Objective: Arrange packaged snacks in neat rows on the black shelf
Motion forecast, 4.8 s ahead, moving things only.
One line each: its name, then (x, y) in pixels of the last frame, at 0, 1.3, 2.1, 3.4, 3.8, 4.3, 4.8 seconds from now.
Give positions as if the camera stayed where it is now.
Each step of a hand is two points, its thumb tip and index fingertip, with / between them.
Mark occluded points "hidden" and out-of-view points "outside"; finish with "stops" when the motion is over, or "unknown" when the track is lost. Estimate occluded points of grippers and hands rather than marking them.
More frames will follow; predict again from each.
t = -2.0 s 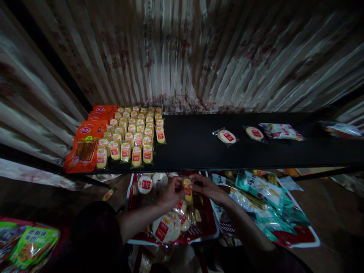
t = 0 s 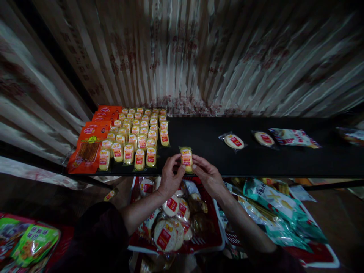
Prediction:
left hand: (183, 166)/(182, 156) (189, 165)/(185, 158) (183, 159)/(184, 155) (183, 158)/(185, 151) (187, 161)/(186, 150) (182, 165)/(184, 155) (179, 167)/(182, 155)

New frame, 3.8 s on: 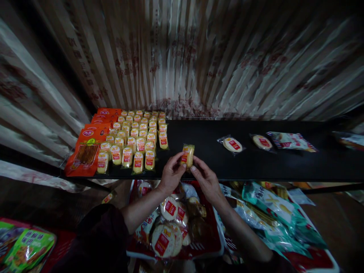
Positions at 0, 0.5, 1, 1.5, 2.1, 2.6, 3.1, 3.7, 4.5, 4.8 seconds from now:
small yellow cake packet with red label: (188, 156) (188, 157) (184, 157) (172, 147) (165, 145) (163, 145) (164, 144) (161, 144) (162, 148) (162, 148)
left hand: (186, 165)/(185, 154) (181, 169)/(183, 159) (178, 170)/(181, 158) (170, 163)/(168, 148) (167, 157)/(163, 146) (166, 155)/(162, 145) (167, 155)/(164, 144) (170, 156)/(167, 144) (186, 196)/(196, 187) (190, 206)/(199, 198)
right hand: (191, 168)/(190, 156) (190, 166)/(190, 155) (186, 166)/(187, 155) (173, 156)/(175, 146) (168, 153)/(167, 146) (166, 152)/(165, 145) (167, 153)/(166, 146) (168, 152)/(165, 144) (194, 187)/(191, 178) (199, 198)/(193, 192)

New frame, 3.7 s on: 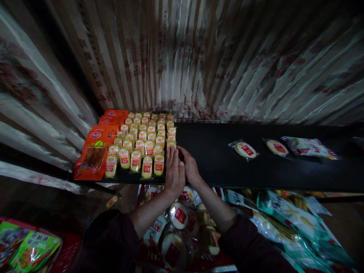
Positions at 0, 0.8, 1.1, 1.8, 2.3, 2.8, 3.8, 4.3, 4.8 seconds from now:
small yellow cake packet with red label: hidden hidden hidden hidden (214, 209) (213, 198) (206, 198) (203, 178) (201, 180)
left hand: (182, 162)/(178, 149) (199, 206)/(210, 196) (202, 215)/(212, 207) (202, 220)/(207, 213) (205, 203)/(208, 196) (202, 197)/(198, 190) (200, 184)/(196, 188) (198, 179)/(194, 172) (196, 178)/(192, 173)
right hand: (178, 157)/(174, 148) (207, 195)/(203, 186) (211, 207)/(204, 200) (208, 222)/(201, 213) (219, 213)/(207, 193) (227, 205)/(212, 184) (215, 200)/(203, 188) (210, 183)/(202, 172) (207, 189)/(202, 176)

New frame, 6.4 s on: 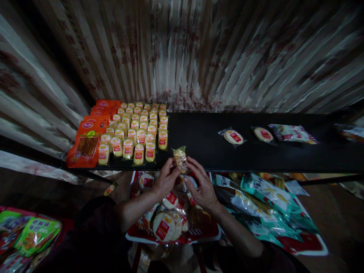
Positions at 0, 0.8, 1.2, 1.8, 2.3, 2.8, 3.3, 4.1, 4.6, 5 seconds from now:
small yellow cake packet with red label: (181, 160) (180, 160) (180, 159) (181, 156) (171, 149) (167, 145) (167, 143) (165, 144) (162, 144) (163, 142)
left hand: (183, 166)/(182, 162) (181, 166)/(180, 163) (183, 168)/(178, 165) (178, 169)/(177, 162) (164, 162)/(168, 154) (162, 163)/(165, 149) (164, 166)/(165, 149) (166, 169)/(168, 149) (164, 163)/(168, 148) (163, 158)/(170, 147)
right hand: (187, 178)/(185, 163) (188, 177)/(186, 162) (188, 178)/(185, 163) (183, 172)/(184, 160) (172, 159)/(173, 151) (168, 153)/(169, 147) stops

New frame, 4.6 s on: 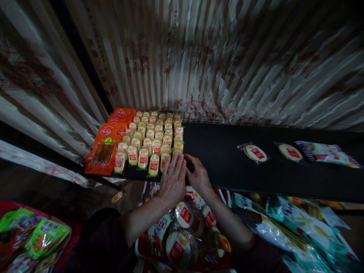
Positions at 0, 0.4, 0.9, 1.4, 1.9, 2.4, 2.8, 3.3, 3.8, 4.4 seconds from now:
left hand: (181, 177)/(186, 161) (180, 172)/(187, 161) (177, 169)/(185, 158) (178, 166)/(185, 153) (179, 160)/(179, 145) (180, 158)/(178, 143) (179, 157)/(178, 142) (178, 157)/(175, 142) (158, 154)/(156, 141) (122, 156)/(116, 144)
right hand: (184, 165)/(183, 156) (186, 166)/(184, 157) (187, 144)/(184, 138) (189, 139)/(186, 135) (187, 134)/(183, 130) (188, 125)/(184, 123) (188, 123)/(185, 121) unknown

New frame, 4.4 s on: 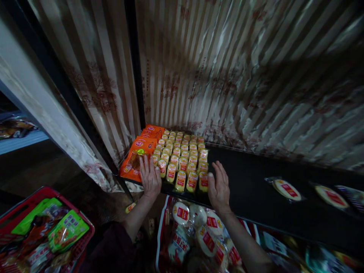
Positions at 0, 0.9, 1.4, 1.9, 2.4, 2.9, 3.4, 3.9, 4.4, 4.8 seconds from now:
left hand: (156, 168)/(152, 157) (164, 165)/(159, 153) (168, 166)/(166, 155) (170, 167)/(167, 156) (173, 169)/(171, 157) (173, 169)/(171, 158) (173, 169)/(171, 159) (175, 171)/(174, 160) (184, 177)/(182, 163) (183, 177)/(181, 164)
right hand: (211, 175)/(212, 163) (186, 174)/(185, 160) (171, 158)/(171, 153) (172, 158)/(170, 152) (182, 170)/(182, 160) (178, 189)/(180, 177) (181, 183)/(177, 171) (181, 187)/(181, 173) (190, 183)/(195, 169) (190, 183)/(195, 169)

